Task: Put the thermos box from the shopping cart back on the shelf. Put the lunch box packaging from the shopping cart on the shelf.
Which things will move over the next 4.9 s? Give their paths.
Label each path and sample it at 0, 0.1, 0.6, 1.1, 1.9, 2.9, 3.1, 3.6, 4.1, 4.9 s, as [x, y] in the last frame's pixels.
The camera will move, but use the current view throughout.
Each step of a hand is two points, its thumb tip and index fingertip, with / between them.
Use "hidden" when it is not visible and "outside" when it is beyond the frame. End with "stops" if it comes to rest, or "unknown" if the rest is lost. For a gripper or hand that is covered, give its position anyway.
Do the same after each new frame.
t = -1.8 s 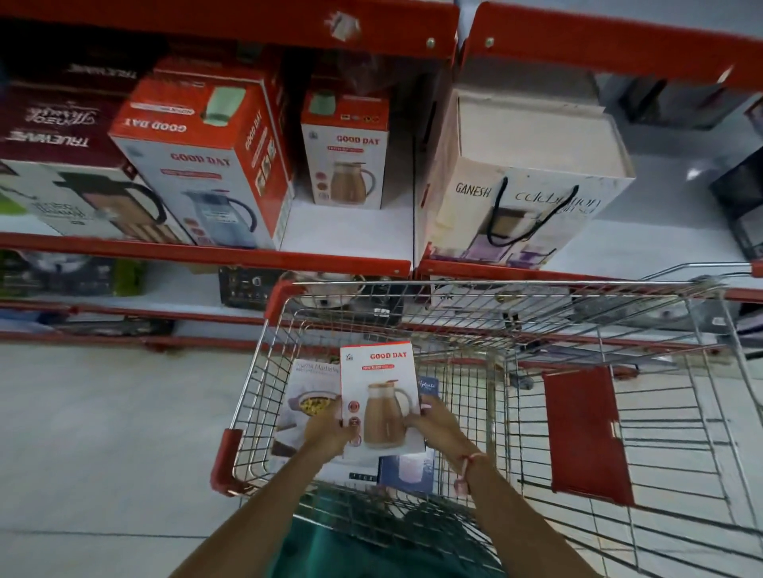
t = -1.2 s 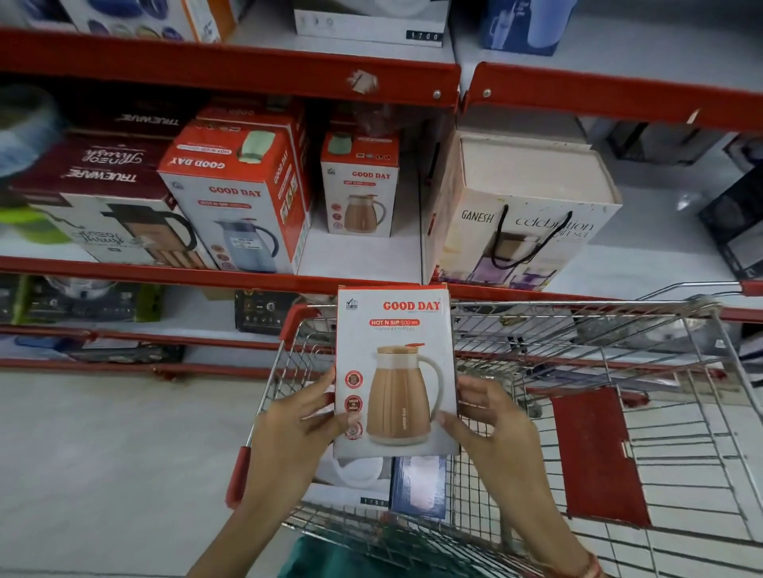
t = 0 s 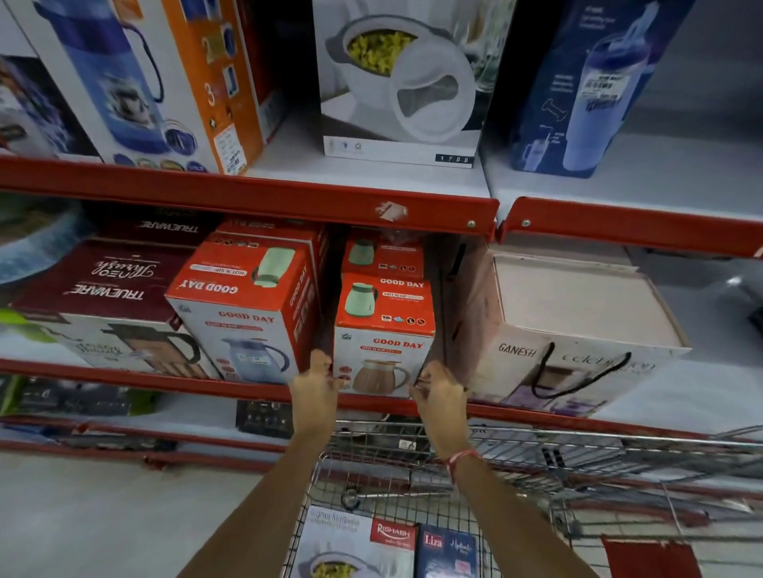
small red and white Good Day thermos box: [383, 334] [379, 335] [358, 320] stops
white Rishabh casserole lunch box package: [355, 551] [355, 551] [355, 551] [355, 568] outside outside [424, 561] [417, 135] [413, 41] [398, 97]
left hand: [338, 377]/[326, 363] [336, 381]/[324, 367] [325, 459]/[322, 453] outside/[303, 568] outside/[304, 567] outside [320, 563]/[294, 503] [318, 190]/[272, 119] [309, 69]/outside [314, 143]/[279, 82]
right hand: [410, 389]/[421, 377] [409, 387]/[419, 376] [407, 482]/[409, 497] outside outside/[416, 576] outside/[549, 570] [536, 562]/[573, 465] [553, 193]/[622, 91] [520, 76]/outside [476, 154]/[527, 72]

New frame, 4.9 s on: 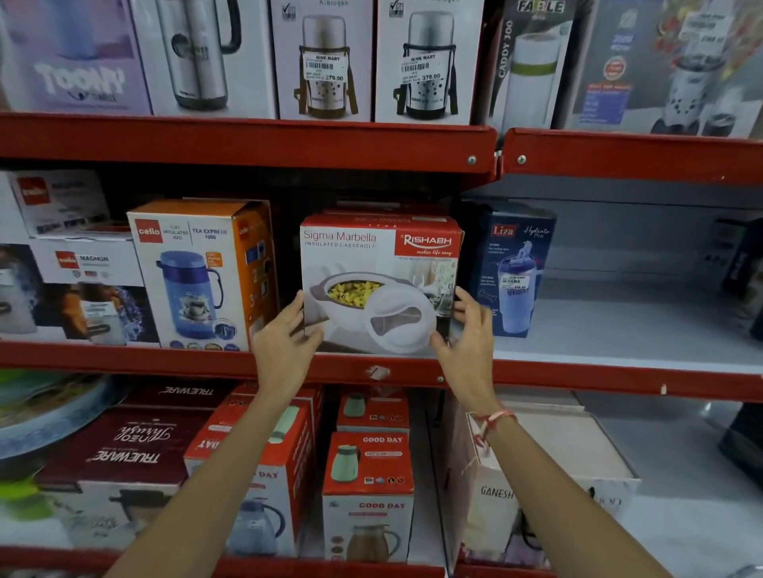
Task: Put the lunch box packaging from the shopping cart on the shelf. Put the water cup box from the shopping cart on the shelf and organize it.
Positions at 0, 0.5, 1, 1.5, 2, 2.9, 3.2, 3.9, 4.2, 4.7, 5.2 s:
white Rishabh casserole lunch box package: [379, 287] [363, 296] [363, 296] [363, 296] [363, 296] [363, 296] [363, 296] [363, 296] [379, 287] [393, 285] [393, 285]
blue Liza box with pink cup picture: outside outside outside outside outside [583, 303] [549, 281] [542, 291] stops
left hand: [323, 332]/[302, 296] outside/[384, 561] outside outside outside [535, 340]/[517, 306] [511, 307]/[496, 280] [355, 289]/[300, 271] [335, 303]/[287, 292] [513, 310]/[491, 282] [535, 312]/[494, 290]
right hand: [433, 334]/[456, 287] outside/[466, 566] outside outside outside [582, 329]/[622, 318] [549, 296]/[585, 290] [449, 325]/[471, 290] [429, 335]/[461, 298] [550, 309]/[595, 293] [543, 328]/[590, 303]

